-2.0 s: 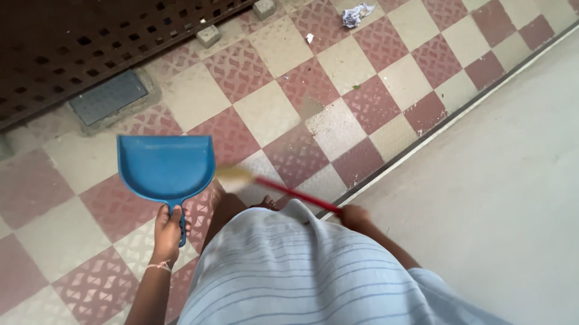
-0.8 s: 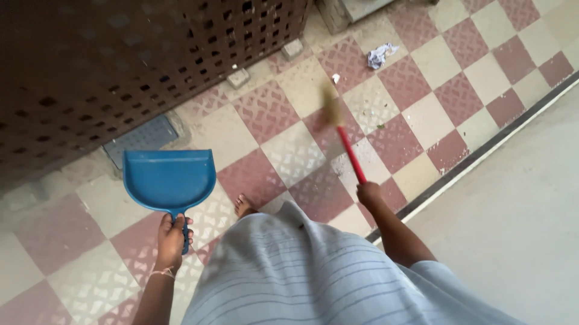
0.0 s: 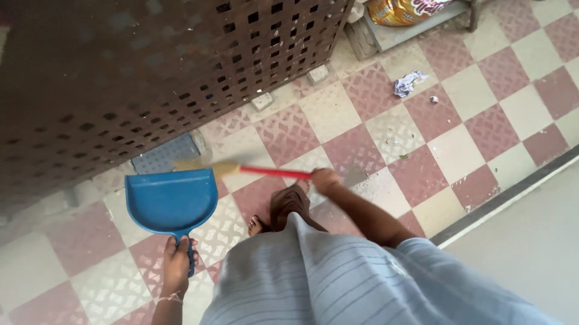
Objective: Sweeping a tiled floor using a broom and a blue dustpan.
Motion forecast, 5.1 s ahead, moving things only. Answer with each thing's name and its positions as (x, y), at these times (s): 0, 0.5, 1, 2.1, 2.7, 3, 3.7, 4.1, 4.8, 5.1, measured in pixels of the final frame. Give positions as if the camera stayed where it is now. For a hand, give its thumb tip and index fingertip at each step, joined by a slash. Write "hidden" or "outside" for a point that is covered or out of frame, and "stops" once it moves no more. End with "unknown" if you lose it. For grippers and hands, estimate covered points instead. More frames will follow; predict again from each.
blue dustpan: (172, 201) (226, 133) (249, 115) (333, 32) (337, 20) (348, 24) (409, 83) (424, 91) (416, 76) (425, 57)
red-handled grass broom: (258, 171) (304, 153) (337, 137) (381, 40) (380, 82) (344, 92) (367, 194) (271, 207) (330, 192) (301, 192)
left hand: (185, 237)/(187, 240) (230, 168)/(231, 172) (248, 149)/(249, 153) (312, 51)/(312, 55) (315, 31)/(311, 36) (324, 32)/(321, 35) (385, 71)/(380, 72) (402, 73)/(397, 73) (393, 60)/(388, 60) (400, 42)/(395, 44)
right hand: (317, 181)/(318, 179) (357, 188)/(366, 189) (361, 188)/(367, 197) (389, 103)/(387, 114) (345, 132)/(349, 138) (346, 145)/(347, 154) (282, 205)/(267, 206) (235, 170)/(232, 176) (245, 141)/(244, 147) (291, 165)/(287, 165)

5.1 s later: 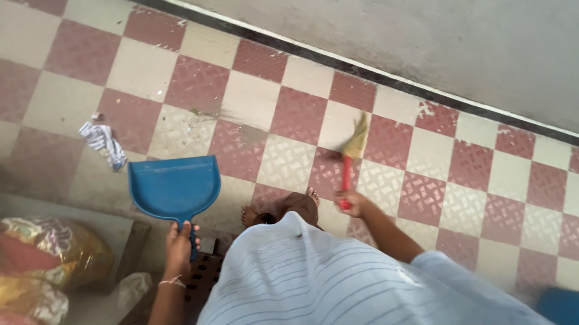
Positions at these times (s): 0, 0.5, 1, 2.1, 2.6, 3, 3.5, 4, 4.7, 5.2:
blue dustpan: (175, 189) (176, 181) (165, 191) (158, 183) (181, 161) (188, 169) (219, 138) (241, 87) (166, 73) (120, 64)
red-handled grass broom: (347, 167) (276, 130) (293, 185) (236, 169) (335, 187) (245, 156) (376, 152) (345, 112) (332, 81) (212, 34)
left hand: (187, 222)/(190, 224) (189, 214)/(192, 216) (182, 222)/(185, 223) (174, 214)/(176, 217) (191, 195)/(194, 197) (196, 201)/(199, 204) (223, 171)/(223, 173) (250, 118)/(251, 122) (189, 99)/(191, 103) (150, 87)/(154, 91)
right hand: (336, 193)/(339, 195) (336, 193)/(337, 181) (318, 225)/(326, 223) (268, 206)/(273, 207) (357, 246)/(364, 245) (293, 202)/(298, 203) (393, 239)/(390, 241) (350, 155)/(353, 158) (359, 115)/(364, 117) (284, 49)/(278, 46)

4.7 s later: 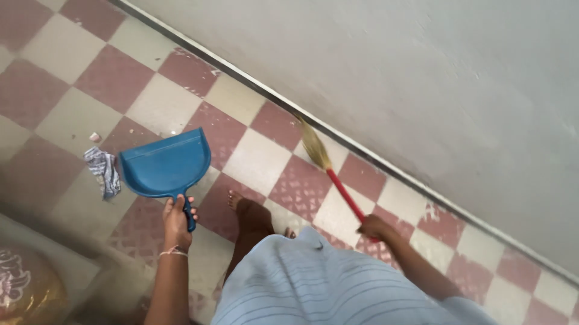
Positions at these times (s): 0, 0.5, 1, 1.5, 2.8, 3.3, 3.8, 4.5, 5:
blue dustpan: (166, 165) (125, 143) (142, 147) (156, 142) (214, 214) (188, 196) (169, 245) (148, 289) (137, 301)
red-handled grass broom: (338, 183) (229, 119) (256, 116) (244, 65) (197, 88) (246, 118) (167, 98) (143, 115) (164, 180)
left hand: (181, 195)/(182, 198) (147, 172)/(150, 176) (162, 169)/(167, 172) (187, 156)/(194, 156) (245, 201)/(248, 199) (223, 188)/(227, 187) (206, 231)/(209, 230) (184, 271)/(189, 268) (173, 279)/(177, 275)
right hand: (355, 229)/(360, 230) (294, 154)/(290, 146) (266, 144)/(274, 149) (317, 88)/(317, 87) (236, 53)/(239, 44) (268, 60)/(261, 48) (239, 59)/(240, 49) (189, 81)/(203, 69) (212, 101)/(217, 94)

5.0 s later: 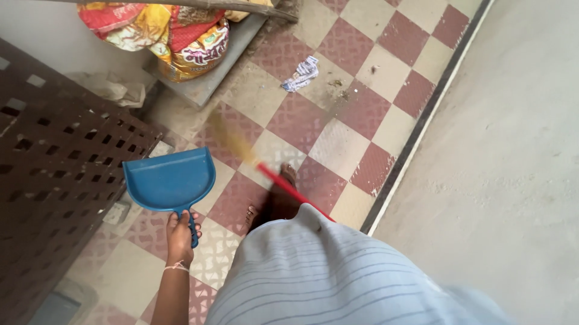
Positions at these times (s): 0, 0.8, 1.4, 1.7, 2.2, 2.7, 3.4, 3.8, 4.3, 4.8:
blue dustpan: (170, 181) (179, 161) (202, 130) (200, 95) (198, 72) (202, 65) (202, 75) (203, 93) (163, 166) (139, 248)
red-handled grass broom: (276, 179) (325, 88) (305, 83) (323, 59) (267, 61) (263, 76) (299, 70) (326, 68) (299, 116) (180, 131)
large crumpled paper: (301, 74) (378, 3) (414, 14) stops
left hand: (186, 210)/(189, 212) (198, 190)/(200, 193) (213, 163)/(215, 165) (207, 129)/(209, 133) (195, 103)/(198, 108) (200, 95)/(203, 101) (206, 107)/(208, 114) (212, 128)/(216, 132) (187, 190)/(191, 192) (165, 272)/(170, 273)
right hand: (350, 228)/(356, 231) (345, 156)/(351, 169) (338, 116)/(345, 122) (329, 112)/(335, 127) (313, 86)/(320, 86) (297, 108)/(306, 116) (332, 125)/(340, 130) (353, 106)/(362, 111) (367, 140)/(376, 153) (234, 159)/(243, 159)

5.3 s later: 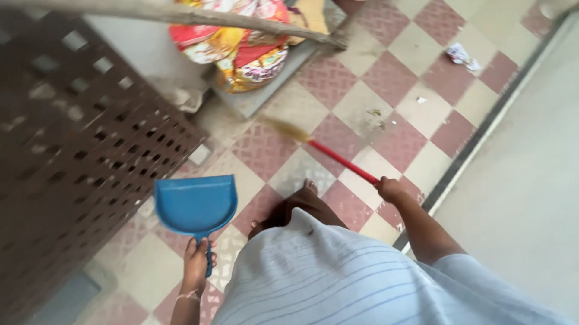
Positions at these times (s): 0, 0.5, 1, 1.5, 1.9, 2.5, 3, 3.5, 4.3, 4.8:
blue dustpan: (196, 205) (254, 144) (278, 108) (315, 62) (336, 35) (365, 46) (377, 67) (378, 52) (366, 19) (365, 45)
red-handled grass broom: (326, 151) (312, 140) (362, 83) (378, 136) (387, 119) (392, 142) (302, 211) (397, 147) (397, 103) (334, 159)
left hand: (205, 238)/(208, 241) (254, 175)/(255, 178) (278, 138)/(279, 141) (308, 90)/(307, 93) (318, 56)/(318, 59) (340, 52)/(337, 56) (351, 65)/(346, 68) (350, 52)/(346, 54) (339, 24)/(337, 27) (340, 47)/(336, 50)
right hand: (372, 185)/(379, 183) (363, 179)/(369, 178) (386, 120)/(388, 120) (434, 162)/(445, 163) (404, 167)/(409, 176) (368, 222)/(371, 233) (276, 208)/(269, 210) (329, 179)/(330, 179) (346, 140)/(346, 140) (307, 173)/(305, 174)

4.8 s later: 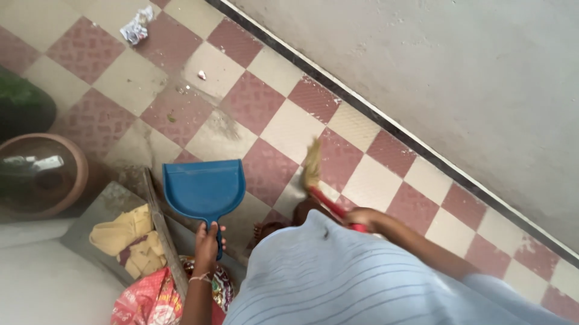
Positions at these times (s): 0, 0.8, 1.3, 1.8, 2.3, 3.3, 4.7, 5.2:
blue dustpan: (204, 190) (268, 127) (278, 118) (249, 103) (219, 60) (209, 74) (285, 78) (291, 78)
red-handled grass broom: (324, 200) (398, 160) (338, 120) (349, 78) (250, 45) outside (260, 24) (207, 13)
small white paper scrap: (202, 75) (202, 75) (202, 75) (202, 75) (202, 75) (202, 75) (202, 75) outside
left hand: (214, 222)/(216, 224) (270, 159)/(272, 161) (284, 148)/(283, 151) (259, 129)/(261, 132) (230, 85)/(233, 88) (244, 72)/(248, 72) (308, 59)/(309, 59) (313, 59)/(313, 59)
right hand: (349, 231)/(347, 230) (437, 241)/(433, 247) (362, 164)/(362, 164) (399, 119)/(398, 121) (292, 68)/(294, 69) outside outside outside

